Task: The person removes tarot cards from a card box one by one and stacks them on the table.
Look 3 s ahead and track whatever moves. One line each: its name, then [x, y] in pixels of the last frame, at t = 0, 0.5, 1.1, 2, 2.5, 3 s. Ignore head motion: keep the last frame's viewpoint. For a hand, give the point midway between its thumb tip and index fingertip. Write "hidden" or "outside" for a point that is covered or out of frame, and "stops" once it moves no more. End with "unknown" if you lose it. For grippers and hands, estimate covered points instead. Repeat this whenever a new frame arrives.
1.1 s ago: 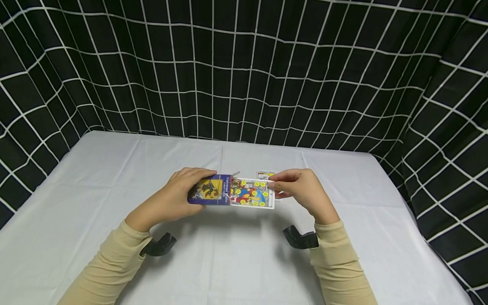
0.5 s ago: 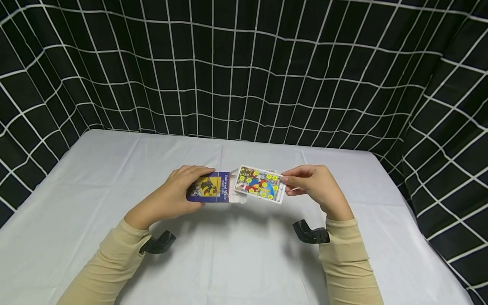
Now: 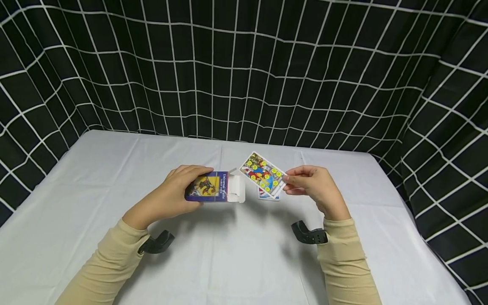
tarot card with yellow coins: [264, 175] [268, 173] [269, 173] [268, 182] stops
right hand: [291, 176] [289, 180] [287, 183] [285, 191] [285, 195] [285, 196]

